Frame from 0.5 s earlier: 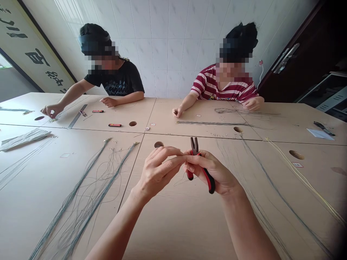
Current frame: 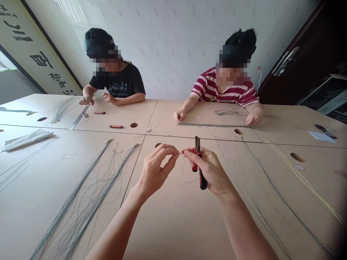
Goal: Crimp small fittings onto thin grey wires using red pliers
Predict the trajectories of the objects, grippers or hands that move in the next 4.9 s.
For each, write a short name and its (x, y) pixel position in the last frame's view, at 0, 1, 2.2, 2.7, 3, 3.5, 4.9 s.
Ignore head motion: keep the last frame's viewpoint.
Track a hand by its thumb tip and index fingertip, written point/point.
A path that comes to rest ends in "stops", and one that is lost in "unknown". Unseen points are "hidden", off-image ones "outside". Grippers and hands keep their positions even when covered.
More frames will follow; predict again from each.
thin grey wire: (183, 171) (180, 172) (177, 174) (178, 175) (177, 174) (176, 176) (174, 176)
left hand: (176, 157)/(181, 157) (179, 159)/(182, 160) (178, 157)/(180, 162) (178, 157)/(179, 160) (177, 158)/(181, 158) (177, 160)/(179, 166) (177, 160)/(176, 163)
right hand: (185, 151)/(183, 155) (184, 155)/(188, 161) (184, 157)/(185, 163) (182, 158)/(186, 165) (184, 157)/(186, 163) (182, 161)/(185, 168) (182, 161)/(185, 166)

